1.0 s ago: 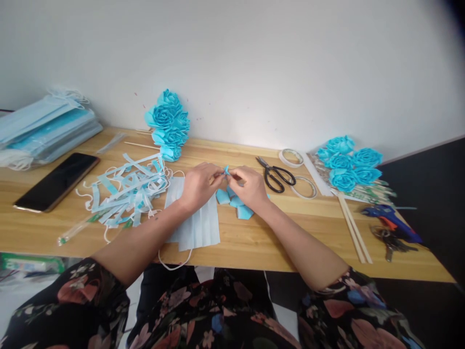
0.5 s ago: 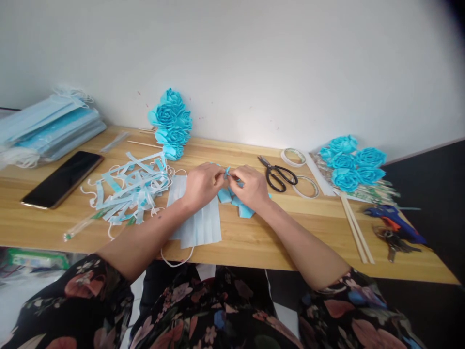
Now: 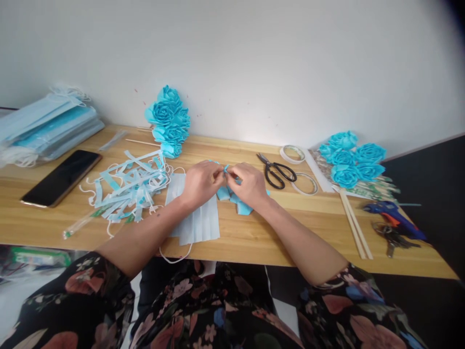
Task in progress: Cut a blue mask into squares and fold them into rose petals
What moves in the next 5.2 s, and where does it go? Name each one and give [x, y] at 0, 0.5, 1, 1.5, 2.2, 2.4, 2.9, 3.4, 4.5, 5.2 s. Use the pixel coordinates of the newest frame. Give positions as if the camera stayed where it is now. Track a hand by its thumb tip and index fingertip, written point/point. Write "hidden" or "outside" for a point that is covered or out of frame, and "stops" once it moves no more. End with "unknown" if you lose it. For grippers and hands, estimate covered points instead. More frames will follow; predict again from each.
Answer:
left hand: [218, 173]/[221, 177] [217, 174]/[221, 177] [212, 158]/[210, 167] [177, 148]/[176, 157] [222, 166]/[220, 170] [219, 168]/[216, 172] [215, 161]/[215, 164] [219, 170]/[223, 168] [216, 175]/[219, 175] [217, 172]/[222, 172]
right hand: [228, 174]/[227, 179] [227, 174]/[226, 179] [231, 168]/[230, 173] [231, 167]/[226, 169] [228, 168]/[227, 170] [230, 167]/[226, 171] [230, 168]/[228, 173] [228, 172]/[228, 177] stops

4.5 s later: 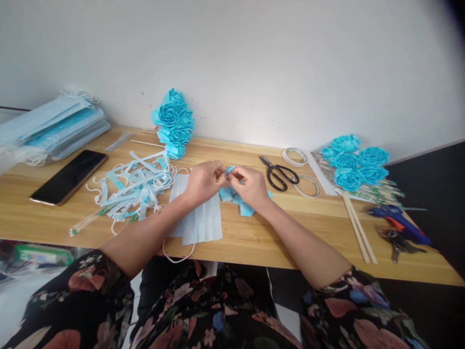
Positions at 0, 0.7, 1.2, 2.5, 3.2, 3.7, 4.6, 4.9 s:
left hand: [219, 176]/[222, 176] [221, 173]/[225, 173] [221, 175]/[224, 175] [222, 172]/[225, 174] [228, 170]/[224, 173] [225, 173]/[221, 176] [228, 168]/[220, 176] [222, 157]/[220, 171]

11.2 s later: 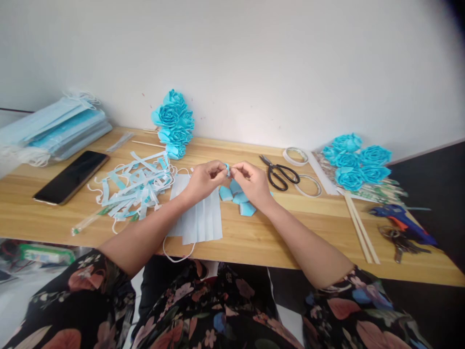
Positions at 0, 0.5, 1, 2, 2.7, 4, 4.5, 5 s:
left hand: [226, 173]/[224, 179] [230, 171]/[225, 179] [229, 165]/[224, 173] [228, 169]/[222, 174] [229, 172]/[223, 178] [226, 174]/[219, 180] [223, 174]/[218, 181] [220, 177]/[215, 183]
right hand: [232, 170]/[231, 174] [233, 169]/[233, 156] [235, 166]/[233, 153] [236, 168]/[232, 156] [233, 170]/[232, 172] [230, 172]/[229, 176] stops

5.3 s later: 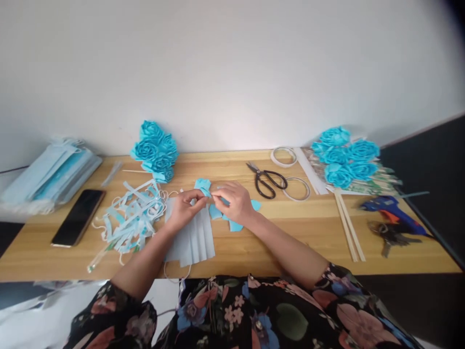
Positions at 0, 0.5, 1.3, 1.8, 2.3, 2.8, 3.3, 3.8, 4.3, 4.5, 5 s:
folded blue mask petal: [205, 189] [204, 189] [201, 186] [213, 188] [222, 176] [223, 175] [224, 172] [223, 175] [220, 176] [216, 182] [213, 185]
folded blue mask petal: hidden hidden hidden hidden [202, 186] [202, 186] [202, 186] [202, 186] [201, 176] [202, 179] [204, 183]
left hand: [208, 198]/[204, 205] [208, 197]/[204, 204] [198, 191]/[197, 195] [204, 195]/[208, 194] [212, 200]/[212, 198] [213, 201]/[214, 202] [141, 190]/[148, 188] [194, 180]/[190, 186] [195, 172]/[192, 175] [198, 174]/[192, 175] [202, 178]/[196, 179]
right hand: [214, 194]/[212, 198] [212, 195]/[211, 198] [219, 188]/[214, 190] [218, 194]/[210, 179] [226, 182]/[222, 173] [227, 181]/[224, 174] [227, 180]/[225, 172] [226, 181]/[223, 174] [225, 182]/[220, 175] [220, 188]/[215, 179] [218, 191]/[213, 176]

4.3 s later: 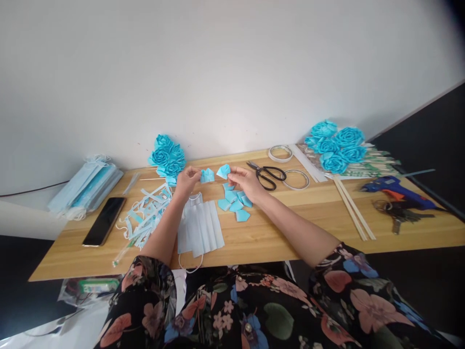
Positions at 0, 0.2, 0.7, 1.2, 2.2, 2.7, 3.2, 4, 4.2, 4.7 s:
folded blue mask petal: [224, 172] [220, 177] [219, 180] stops
left hand: [202, 173]/[200, 176] [205, 172]/[200, 175] [208, 176]/[203, 178] [211, 176]/[205, 178] [215, 179]/[214, 170] [218, 183]/[217, 170] [211, 182]/[214, 169] [217, 181]/[218, 170] stops
right hand: [228, 176]/[224, 172] [224, 181]/[220, 175] [223, 185]/[218, 173] [224, 185]/[218, 177] [225, 184]/[220, 180] stops

